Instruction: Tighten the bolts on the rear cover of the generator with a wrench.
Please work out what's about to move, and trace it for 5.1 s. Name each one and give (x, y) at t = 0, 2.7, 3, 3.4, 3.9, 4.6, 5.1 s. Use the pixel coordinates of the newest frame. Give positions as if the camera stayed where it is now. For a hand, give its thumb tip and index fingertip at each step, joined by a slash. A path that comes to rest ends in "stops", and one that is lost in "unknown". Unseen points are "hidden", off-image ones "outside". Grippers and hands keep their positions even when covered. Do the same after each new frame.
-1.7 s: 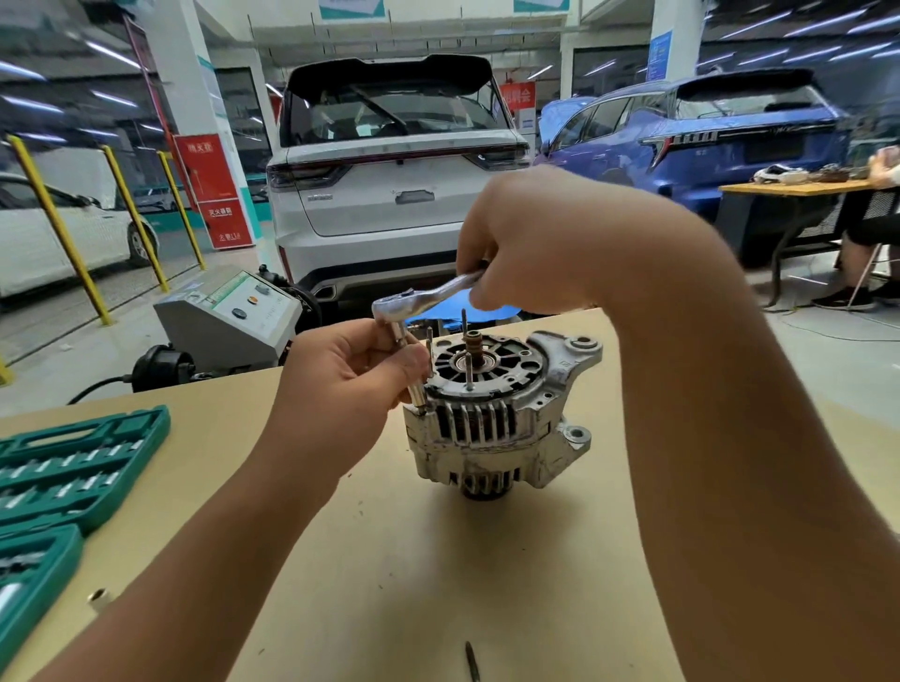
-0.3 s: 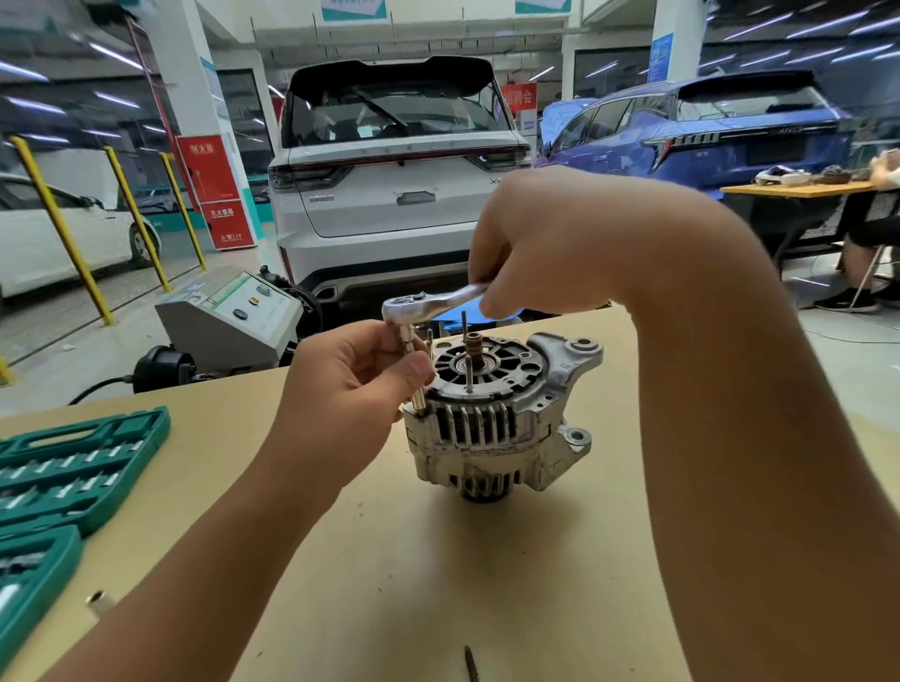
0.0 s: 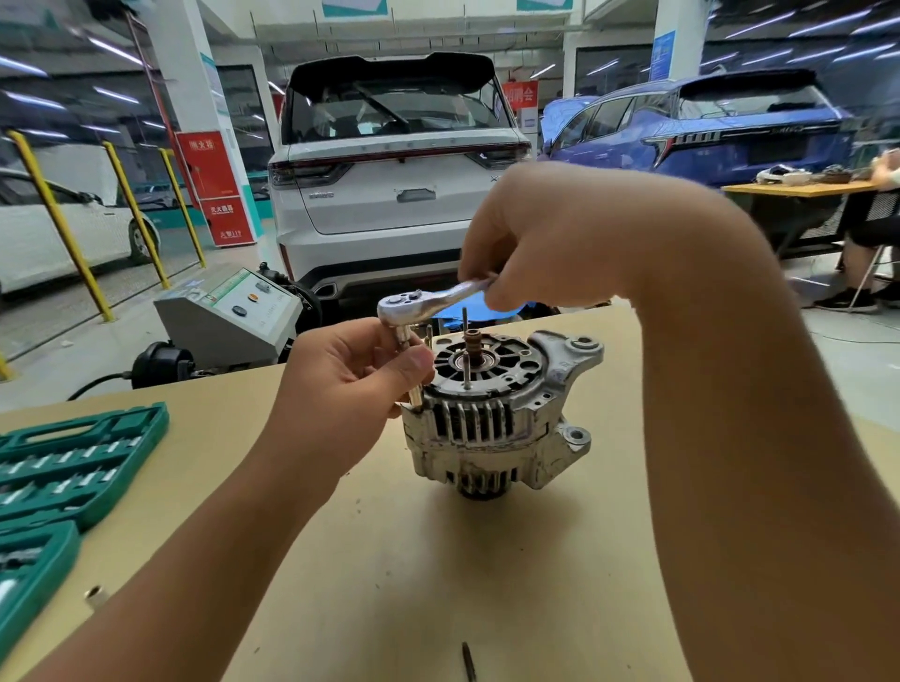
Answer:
small ratchet wrench with black grip: (461, 291) (470, 310) (499, 327) (467, 305) (467, 307) (488, 321) (465, 289)
right hand: (476, 299)/(448, 286) (472, 307)/(441, 297) (458, 346)/(452, 321) (464, 318)/(446, 302) (453, 331)/(453, 311) (455, 359)/(437, 317) (478, 295)/(462, 280)

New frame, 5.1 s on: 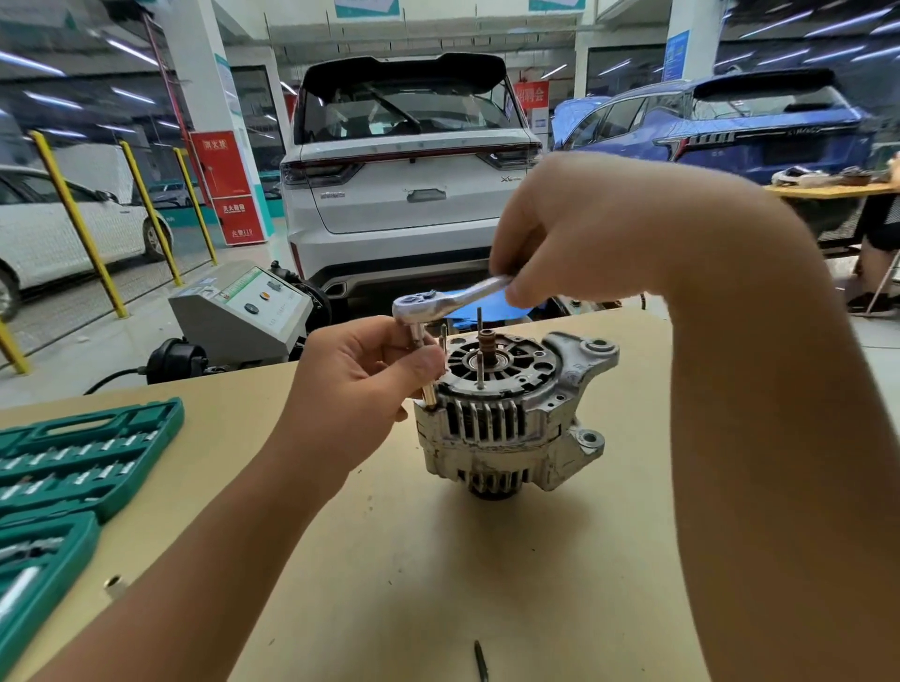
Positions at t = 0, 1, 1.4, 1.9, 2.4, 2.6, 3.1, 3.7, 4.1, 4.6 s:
small ratchet wrench with black grip: (481, 290) (488, 302) (457, 296) (462, 319) (459, 303) (445, 315) (438, 311) (438, 308) (427, 309) (453, 317)
left hand: (436, 353)/(444, 348) (439, 360)/(447, 347) (439, 355)/(447, 352) (436, 352)/(439, 339) (438, 355)/(448, 347) (448, 357)/(451, 352) (439, 357)/(440, 364) (438, 355)/(437, 372) (430, 351)/(431, 362) (435, 353)/(440, 344)
right hand: (494, 295)/(478, 280) (497, 307)/(459, 298) (464, 298)/(432, 302) (465, 325)/(447, 319) (464, 302)/(441, 303) (451, 341)/(443, 314) (452, 313)/(465, 318) (455, 307)/(461, 311) (440, 318)/(463, 319) (470, 295)/(463, 309)

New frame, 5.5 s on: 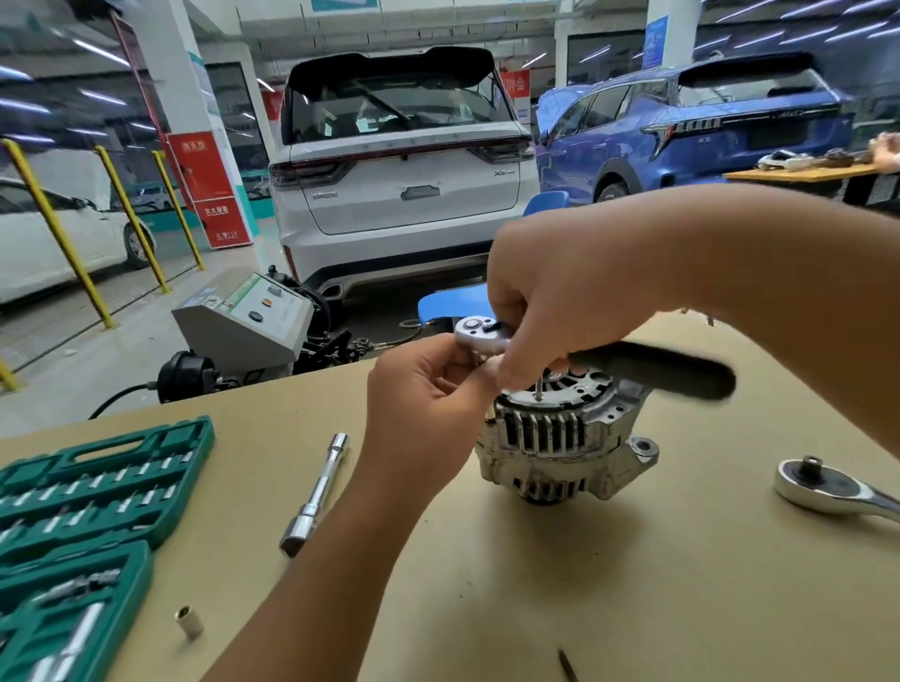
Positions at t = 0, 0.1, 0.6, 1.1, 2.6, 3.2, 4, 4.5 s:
small ratchet wrench with black grip: (591, 357) (509, 320) (602, 351) (508, 316) (576, 364) (569, 372) (512, 325) (551, 337)
right hand: (505, 370)/(536, 356) (520, 316)/(516, 335) (523, 369)/(538, 351) (529, 312)/(521, 331) (540, 330)/(536, 335) (524, 378)/(548, 372) (532, 319)/(522, 329) (534, 348)/(532, 349)

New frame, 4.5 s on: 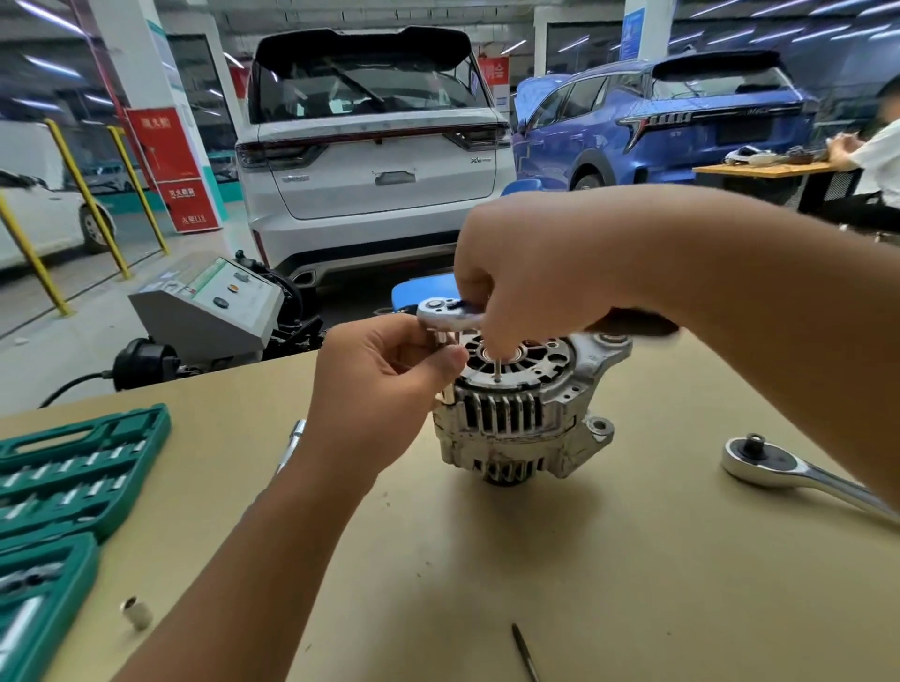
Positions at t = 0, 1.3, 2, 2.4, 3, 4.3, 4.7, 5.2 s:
small ratchet wrench with black grip: (506, 318) (479, 311) (477, 308) (472, 320) (466, 313) (465, 298) (579, 255) (611, 298)
left hand: (463, 354)/(468, 336) (467, 361)/(475, 352) (468, 360)/(471, 360) (469, 355)/(461, 352) (464, 353)/(470, 356) (423, 337)/(415, 355) (536, 642)/(568, 617) (510, 532)/(555, 487)
right hand: (488, 328)/(487, 330) (495, 297)/(482, 309) (490, 302)/(501, 319) (456, 340)/(505, 340) (481, 371)/(498, 350) (454, 319)/(473, 323) (549, 251)/(561, 270) (576, 300)/(583, 316)

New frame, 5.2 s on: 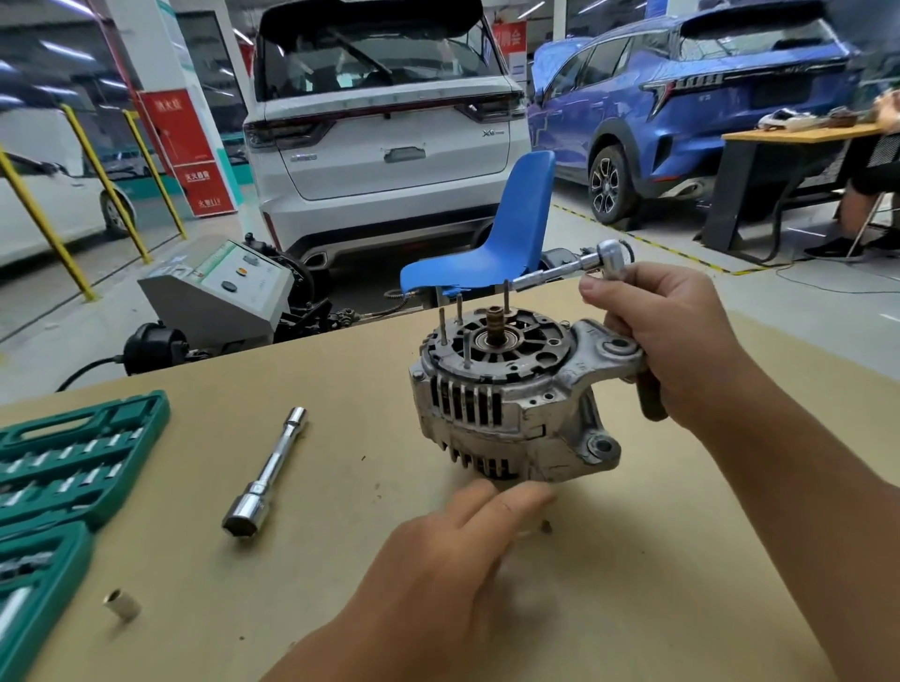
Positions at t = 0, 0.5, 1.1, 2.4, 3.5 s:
small ratchet wrench with black grip: (616, 278) (607, 288) (610, 290) (603, 294) (435, 288)
silver alternator (generator): (512, 394) (512, 405) (521, 407) (521, 410) (512, 411)
small metal nut: (544, 527) (464, 469) (491, 380) (492, 398) hidden
left hand: (499, 534)/(550, 487) (463, 481)/(470, 446) (483, 390)/(492, 355) (473, 390)/(504, 387) (458, 395)/(445, 389)
right hand: (578, 281)/(585, 298) (580, 273)/(573, 309) (586, 267)/(584, 319) (579, 272)/(580, 322) (385, 301)/(414, 290)

